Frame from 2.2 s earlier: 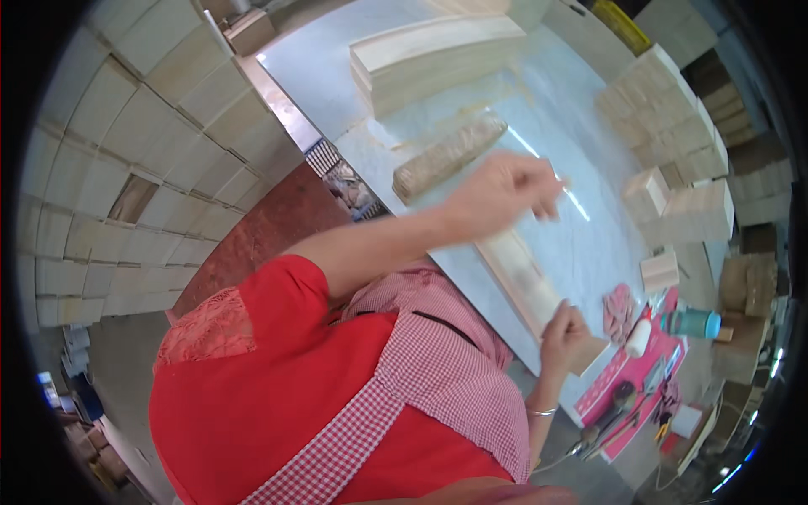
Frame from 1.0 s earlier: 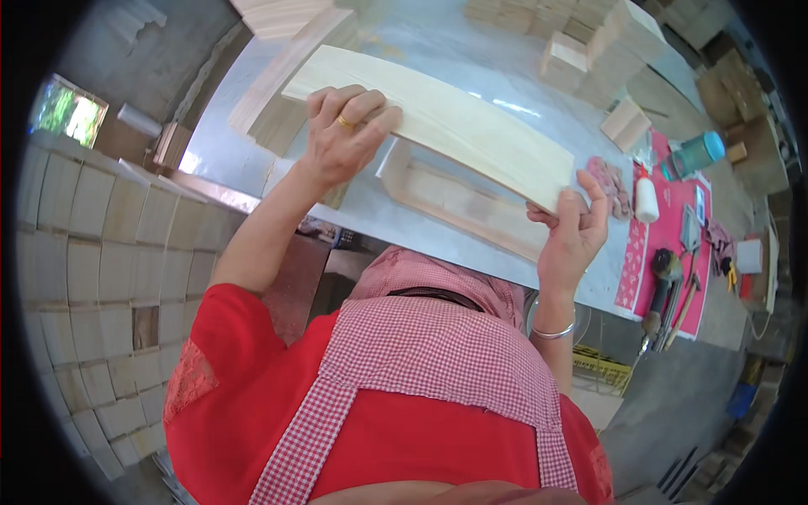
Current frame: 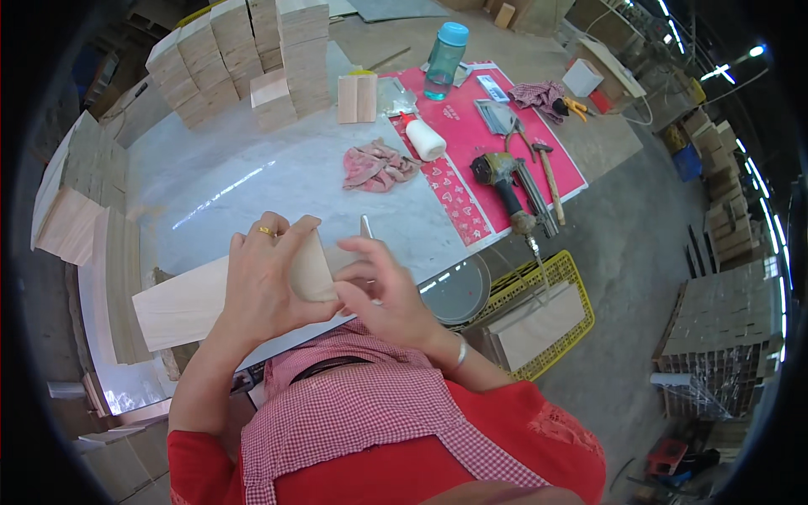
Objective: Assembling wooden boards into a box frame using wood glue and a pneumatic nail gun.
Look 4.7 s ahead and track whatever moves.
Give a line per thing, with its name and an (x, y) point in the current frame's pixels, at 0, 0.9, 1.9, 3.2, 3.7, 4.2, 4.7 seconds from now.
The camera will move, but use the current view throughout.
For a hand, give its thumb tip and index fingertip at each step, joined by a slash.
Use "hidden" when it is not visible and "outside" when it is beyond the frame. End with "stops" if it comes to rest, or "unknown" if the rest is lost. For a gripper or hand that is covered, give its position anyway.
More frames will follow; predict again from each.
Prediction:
long pale wooden board: (227, 293) (238, 284) (254, 283) stops
wooden box frame: (366, 234) (338, 250) (334, 252) hidden hidden hidden hidden
left hand: (328, 304)/(312, 228) (330, 283)/(306, 219) (340, 285)/(318, 222) (341, 286)/(319, 224) (330, 281)/(319, 226) (341, 283)/(319, 222) (341, 284)/(318, 222)
right hand: (346, 286)/(347, 246) (340, 274)/(334, 231) (336, 281)/(333, 231) (365, 193)/(365, 178) (328, 251)/(326, 223) (356, 276)/(349, 247) (357, 300)/(348, 271)

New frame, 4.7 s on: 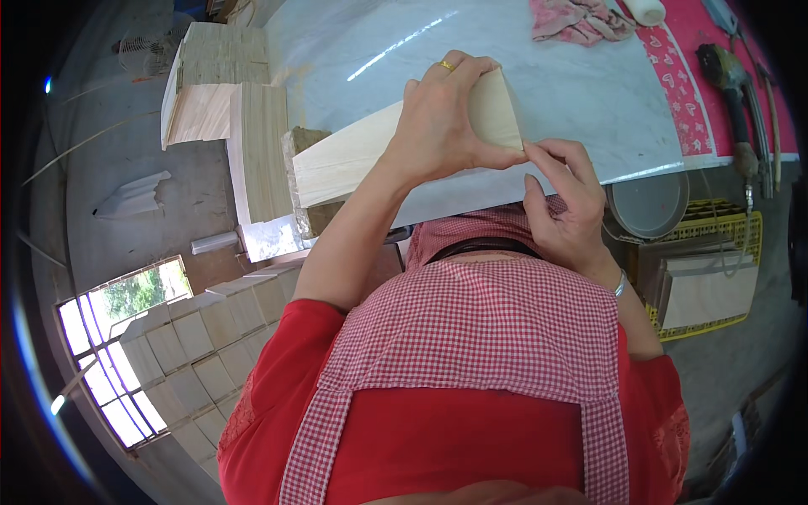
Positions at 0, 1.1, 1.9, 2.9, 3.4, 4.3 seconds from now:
long pale wooden board: (396, 139) (401, 123) (407, 122) (406, 127) (408, 130) (515, 68)
wooden box frame: hidden (443, 169) (412, 162) (409, 171) (408, 173) (538, 114)
pneumatic nail gun: (735, 91) (733, 67) (644, 94) (603, 14) (606, 3) (751, 97)
left hand: (518, 156)/(494, 70) (533, 141)/(507, 59) (535, 140)/(509, 70) (539, 145)/(499, 84) (541, 146)/(500, 81) (528, 136)/(513, 103)
right hand: (535, 183)/(530, 143) (734, 105)/(744, 100) (634, 164)/(630, 96) (603, 57)/(585, 12) (614, 56)/(617, 14) (736, 148)/(745, 111)

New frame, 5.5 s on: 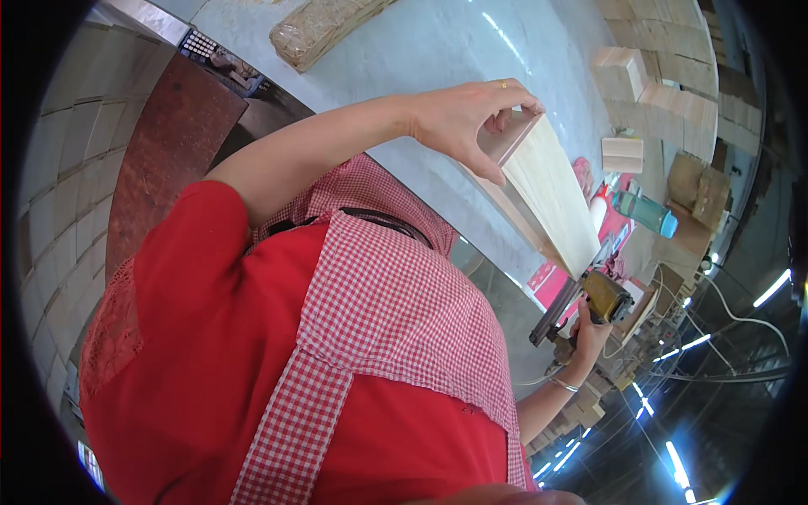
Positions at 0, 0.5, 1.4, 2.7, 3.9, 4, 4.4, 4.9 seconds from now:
long pale wooden board: (558, 199) (556, 197) (542, 197) (545, 199) (555, 193) (555, 195) (560, 169) (538, 140)
wooden box frame: (520, 205) (518, 203) (516, 195) (518, 199) (525, 206) (524, 207) (525, 192) (500, 163)
pneumatic nail gun: (593, 300) (597, 300) (630, 180) (633, 179) (603, 214) (602, 212) (653, 257) (584, 264)
left hand: (491, 178)/(539, 108) (489, 181)/(538, 113) (495, 182)/(538, 117) (520, 134)/(526, 116) (492, 138)/(515, 103) (493, 138)/(515, 103) (480, 122)/(489, 94) (457, 80)/(430, 74)
right hand: (586, 298)/(589, 301) (589, 300)/(593, 303) (606, 205)/(620, 195) (604, 199)/(616, 199) (574, 241)/(595, 213) (573, 239)/(596, 212) (636, 259)/(648, 257) (562, 276)/(584, 271)

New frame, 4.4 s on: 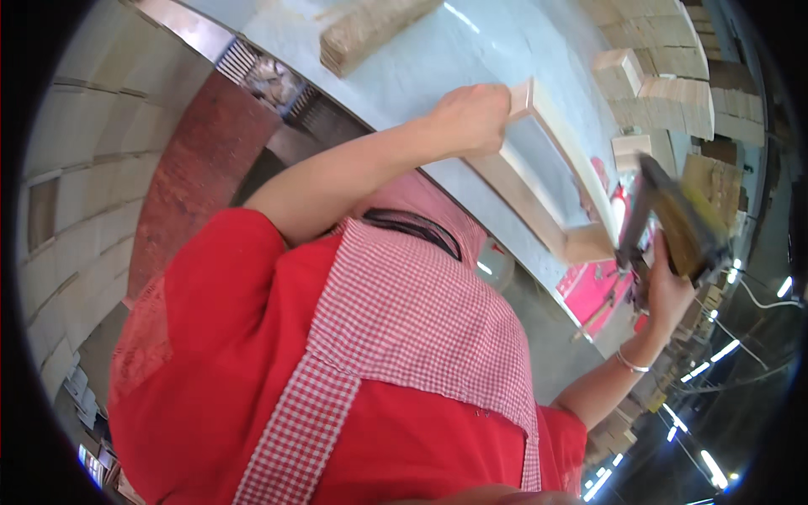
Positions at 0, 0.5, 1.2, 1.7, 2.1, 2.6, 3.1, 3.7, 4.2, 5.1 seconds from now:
long pale wooden board: (574, 158) (551, 137) (550, 145) (676, 185) (681, 237) (664, 248) hidden hidden hidden hidden
wooden box frame: (545, 183) (520, 161) (525, 166) (656, 189) (672, 235) (659, 239) (650, 210) (647, 210) (646, 211) (642, 206)
pneumatic nail gun: (673, 227) (609, 268) (591, 278) stops
wooden-handled hammer: (597, 312) (597, 312) (597, 312) (597, 312) (590, 308) (639, 319) (705, 318) (699, 288) (695, 285) (671, 303)
left hand: (498, 122)/(504, 98) (475, 87)/(450, 85) (483, 73)/(478, 48) (705, 140)/(722, 102) (725, 202)/(725, 188) (716, 212)/(717, 203) (706, 210)/(705, 192) (707, 221)/(706, 197) (708, 222)/(706, 197) (708, 209)/(706, 196)
right hand: (657, 234)/(669, 232) (589, 283)/(610, 276) (582, 245)/(578, 241) (609, 246)/(611, 244) (571, 320)/(566, 323) (615, 333)/(604, 332) (665, 336)/(669, 329) (666, 341)/(682, 329) (661, 341)/(680, 328) (639, 372)/(655, 355)

